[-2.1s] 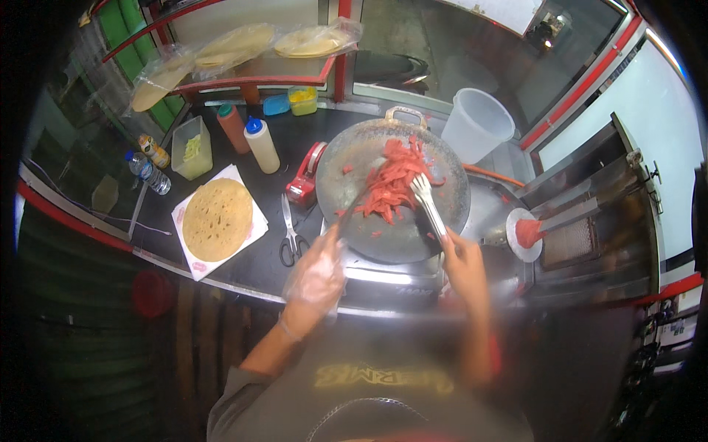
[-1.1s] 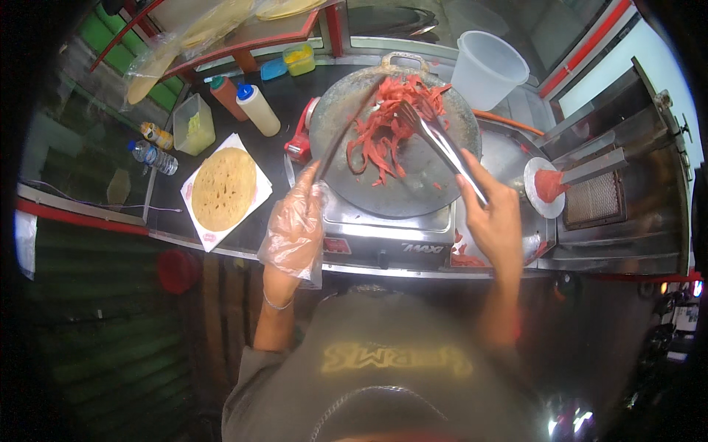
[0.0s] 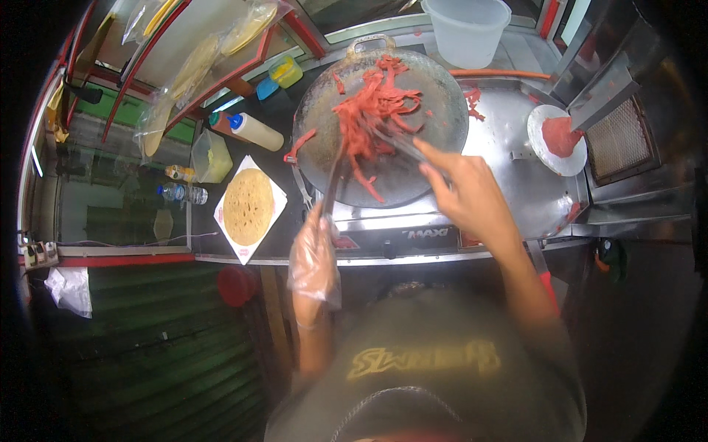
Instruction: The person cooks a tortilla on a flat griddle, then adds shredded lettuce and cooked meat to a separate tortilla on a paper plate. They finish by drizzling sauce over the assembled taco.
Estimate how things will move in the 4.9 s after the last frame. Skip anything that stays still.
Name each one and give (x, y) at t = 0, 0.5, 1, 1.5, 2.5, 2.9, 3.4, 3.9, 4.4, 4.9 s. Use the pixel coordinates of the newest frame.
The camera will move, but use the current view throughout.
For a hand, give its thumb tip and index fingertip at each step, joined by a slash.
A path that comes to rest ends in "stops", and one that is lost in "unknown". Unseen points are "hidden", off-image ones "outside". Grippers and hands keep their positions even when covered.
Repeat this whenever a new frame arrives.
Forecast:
metal tongs: (407, 148) (433, 123) (418, 131) (432, 125) (445, 124) (440, 130) (436, 120) (440, 125) (434, 121) (449, 130)
long wooden spatula: (334, 177) (328, 137) (310, 154) (302, 126) (303, 156) (290, 146) (299, 121) (281, 112) (331, 156) (353, 161)
pile of red meat strips: (374, 110) (363, 113) (343, 100) (349, 101) (347, 128) (345, 123) (358, 130) stops
left hand: (319, 221)/(311, 206) (307, 200)/(305, 184) (301, 214)/(301, 199) (295, 190)/(294, 175) (295, 204)/(295, 189) (284, 211)/(283, 194) (293, 213)/(280, 175) (296, 217)/(285, 177) (317, 225)/(310, 178) (325, 218)/(328, 176)
right hand: (434, 173)/(429, 143) (458, 147)/(455, 120) (453, 166)/(446, 130) (459, 150)/(457, 119) (465, 143)/(461, 125) (471, 151)/(468, 123) (478, 157)/(461, 117) (495, 161)/(457, 118) (500, 168)/(463, 129) (512, 174)/(477, 139)

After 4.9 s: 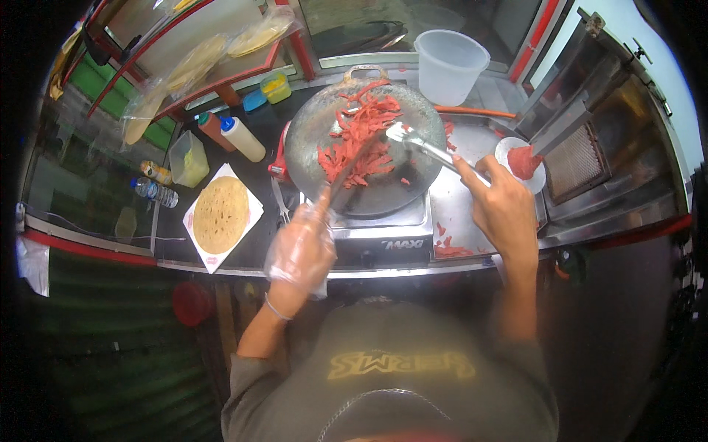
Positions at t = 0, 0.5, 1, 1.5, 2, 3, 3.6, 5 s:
metal tongs: (434, 150) (429, 152) (425, 148) (417, 150) (414, 151) (401, 144) (413, 187) (401, 115)
long wooden spatula: (350, 168) (361, 148) (333, 130) (321, 130) (348, 167) (318, 160) (296, 176) (301, 134)
left hand: (317, 219)/(326, 180) (322, 222)/(325, 188) (301, 218)/(302, 187) (292, 213)/(293, 180) (296, 235)/(300, 204) (294, 221)/(291, 206) (279, 236)/(278, 219) (276, 193)/(282, 197)
right hand: (484, 189)/(457, 158) (479, 188)/(452, 158) (478, 190)/(450, 155) (469, 191)/(442, 159) (463, 192)/(439, 156) (425, 165)/(426, 151) (439, 196)/(432, 167) (441, 130)/(421, 109)

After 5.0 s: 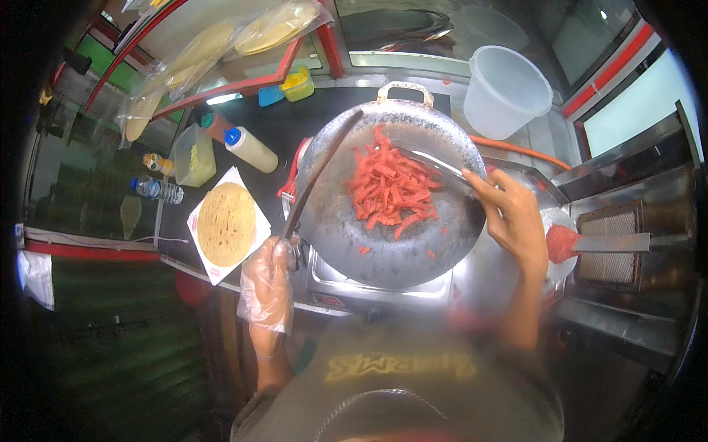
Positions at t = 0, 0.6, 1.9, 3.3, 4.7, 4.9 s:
metal tongs: (442, 168) (452, 235) (506, 262) (487, 254) (503, 287) (487, 267)
long wooden spatula: (317, 171) (400, 219) (446, 207) (441, 220) (451, 317) (454, 310)
pile of red meat strips: (391, 186) (444, 196) (504, 209) stops
left hand: (283, 247)/(290, 245) (378, 279)/(378, 242) (416, 286)/(408, 236) (392, 271)/(406, 231) (422, 360)/(411, 326) (437, 347)/(429, 313)
right hand: (485, 197)/(468, 169) (479, 268)/(478, 245) (501, 295)/(516, 269) (481, 280)/(499, 259) (514, 316)/(520, 289) (498, 295)/(505, 270)

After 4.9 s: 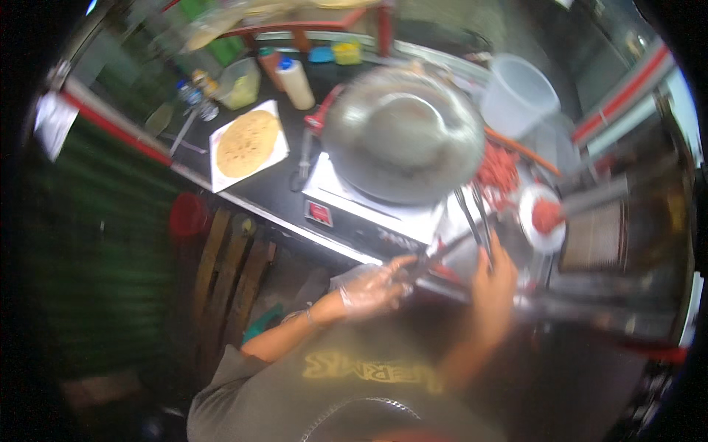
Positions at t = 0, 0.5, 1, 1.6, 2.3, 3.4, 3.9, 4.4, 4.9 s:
metal tongs: (476, 221) (551, 190) (291, 179) (305, 184) (342, 210) (323, 234) (313, 72) (337, 10) (308, 29)
plastic bag of small tortillas: outside outside outside outside outside outside outside outside (334, 1)
left hand: (412, 288)/(411, 259) (223, 105)/(223, 101) (273, 20)/(283, 10) (371, 6)/(378, 3) (371, 6)/(378, 3) outside outside outside outside
right hand: (482, 251)/(492, 230) (505, 273)/(536, 253) (266, 209)/(270, 225) (277, 216)/(284, 226) (314, 239)/(317, 245) (295, 264)/(303, 269) (314, 127)/(323, 84) (338, 19)/(339, 22) (306, 50)/(306, 41)

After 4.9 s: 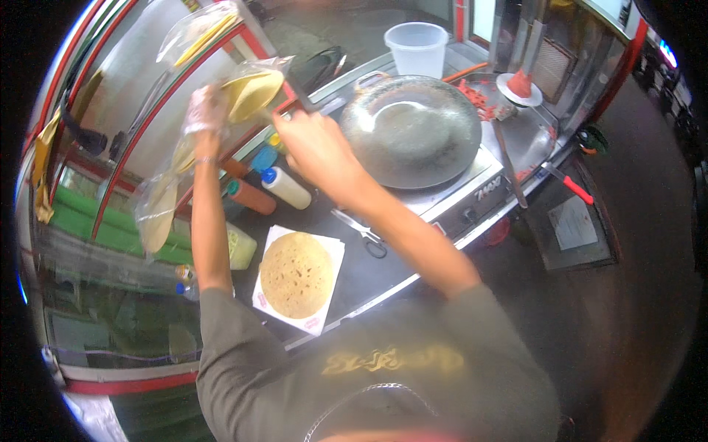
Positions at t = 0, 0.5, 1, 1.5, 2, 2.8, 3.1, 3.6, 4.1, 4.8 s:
metal tongs: (277, 119) (496, 176) (498, 234) (434, 235) (448, 240) (446, 245) (449, 245) (442, 249) stops
small yellow tortilla: (252, 93) (354, 116) (408, 137) (412, 129) (412, 128) hidden hidden hidden hidden hidden
black stove knob: (469, 215) (469, 215) (469, 215) (462, 216) (457, 216) (441, 221) (443, 221) (436, 224) stops
left hand: (221, 93)/(222, 84) (338, 111)/(334, 106) (412, 148)/(411, 130) (412, 143)/(414, 114) (406, 139)/(407, 111) (407, 142)/(410, 111) (398, 141)/(400, 110) (378, 139)/(384, 110) (386, 139)/(387, 112) (393, 139)/(389, 111)
right hand: (293, 137)/(284, 131) (505, 230)/(521, 192) (483, 233)/(490, 230) (458, 236)/(465, 220) (455, 233)/(459, 223) (443, 237)/(446, 237) (444, 237)/(448, 234) (438, 241)/(441, 239) stops

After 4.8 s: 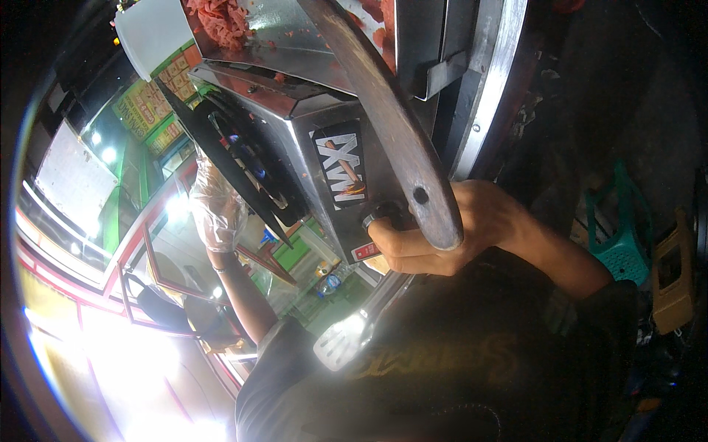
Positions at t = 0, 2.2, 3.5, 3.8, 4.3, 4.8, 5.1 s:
metal tongs: (365, 313) (318, 244) (377, 236) (360, 230) stops
handful of shredded lettuce: hidden (313, 243) (358, 232) (331, 269) (345, 241) (358, 232) (358, 236)
left hand: (237, 183)/(211, 142) (302, 243)/(300, 241) (375, 248)/(364, 240) (331, 273)/(319, 267) (345, 246)/(324, 235) (377, 235)/(360, 223) (361, 250)/(356, 238)
right hand: (390, 245)/(392, 244) (351, 259)/(350, 247) (391, 253)/(375, 231) (378, 246)/(355, 227) stops

